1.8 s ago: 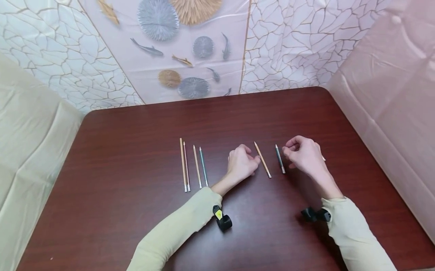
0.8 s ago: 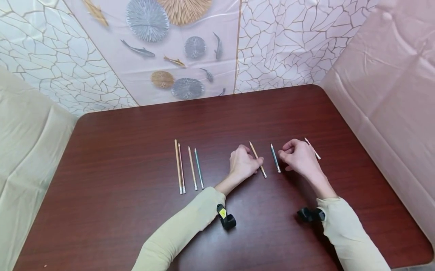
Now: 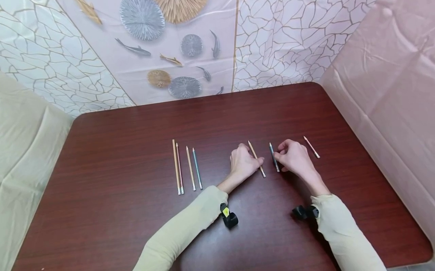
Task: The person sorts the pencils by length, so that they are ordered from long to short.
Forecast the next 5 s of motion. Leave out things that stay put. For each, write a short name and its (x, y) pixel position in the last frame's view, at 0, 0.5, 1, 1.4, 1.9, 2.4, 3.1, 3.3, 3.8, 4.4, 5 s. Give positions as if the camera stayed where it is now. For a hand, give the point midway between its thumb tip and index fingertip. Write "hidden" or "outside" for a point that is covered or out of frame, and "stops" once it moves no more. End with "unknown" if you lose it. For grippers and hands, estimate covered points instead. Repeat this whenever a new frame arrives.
medium yellow pencil: (257, 159) (256, 159) (255, 159) (256, 158) (253, 156) (244, 156) (232, 157) (227, 158) (218, 160) (211, 161) (206, 162)
short teal pencil: (275, 157) (274, 157) (273, 157) (275, 156) (273, 156) (263, 157) (251, 157) (246, 157) (236, 158) (228, 159) (222, 161)
left hand: (260, 154) (261, 155) (260, 159) (260, 157) (256, 154) (248, 154) (236, 152) (231, 153) (222, 155) (214, 156) (210, 158)
right hand: (280, 152) (277, 153) (277, 154) (277, 155) (276, 154) (267, 153) (253, 153) (248, 152) (239, 152) (231, 153) (224, 155)

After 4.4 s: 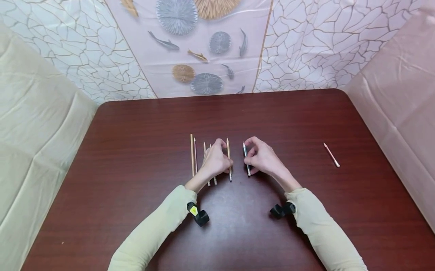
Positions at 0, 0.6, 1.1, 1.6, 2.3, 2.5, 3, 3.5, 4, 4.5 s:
short teal pencil: (247, 159) (240, 160) (238, 162) (238, 162) (236, 164) (235, 165) (232, 165) stops
left hand: (233, 154) (228, 156) (226, 158) (227, 160) (227, 165) (227, 165) (227, 164) (227, 163) stops
right hand: (249, 153) (243, 155) (241, 157) (241, 157) (240, 162) (239, 162) (236, 163) stops

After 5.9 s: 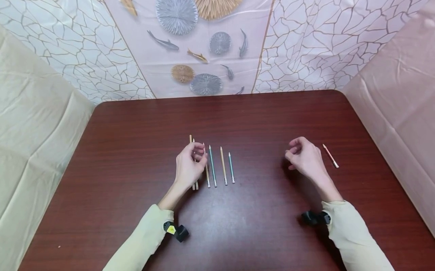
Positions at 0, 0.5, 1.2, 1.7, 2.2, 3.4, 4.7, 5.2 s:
short pink pencil: (330, 155) (330, 155) (330, 155) (330, 155) (330, 155) (329, 156) (324, 156) (316, 157)
left hand: (210, 151) (202, 152) (199, 153) stops
right hand: (292, 149) (308, 147) (325, 150) (332, 148) (333, 145) (329, 151) (324, 150) (316, 152)

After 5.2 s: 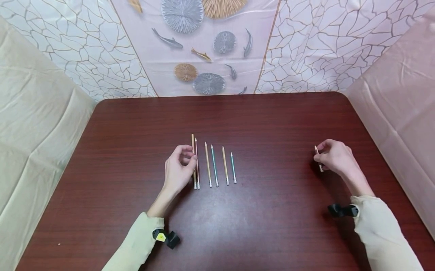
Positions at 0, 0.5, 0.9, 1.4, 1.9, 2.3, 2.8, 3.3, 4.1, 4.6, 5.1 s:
short pink pencil: (319, 159) (309, 160) (301, 160) (291, 160) (282, 161) (274, 161) (268, 162) (263, 164) (252, 165) (247, 166) (243, 167)
right hand: (318, 153) (309, 155) (302, 155) (293, 156) (285, 157) (277, 157) (271, 159) (267, 160) (256, 162) (251, 163) (247, 164)

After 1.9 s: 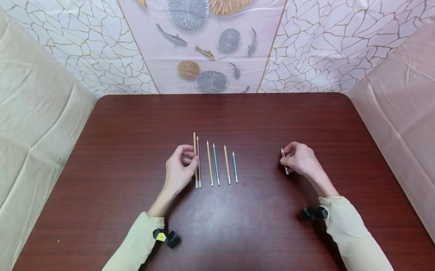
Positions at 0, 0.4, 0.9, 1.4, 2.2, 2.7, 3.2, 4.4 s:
short pink pencil: (285, 161) (277, 161) (270, 162) (265, 164) (254, 165) (250, 166) (246, 167) (242, 168)
right hand: (287, 157) (280, 158) (274, 159) (269, 160) (259, 162) (253, 163) (250, 164) (247, 164)

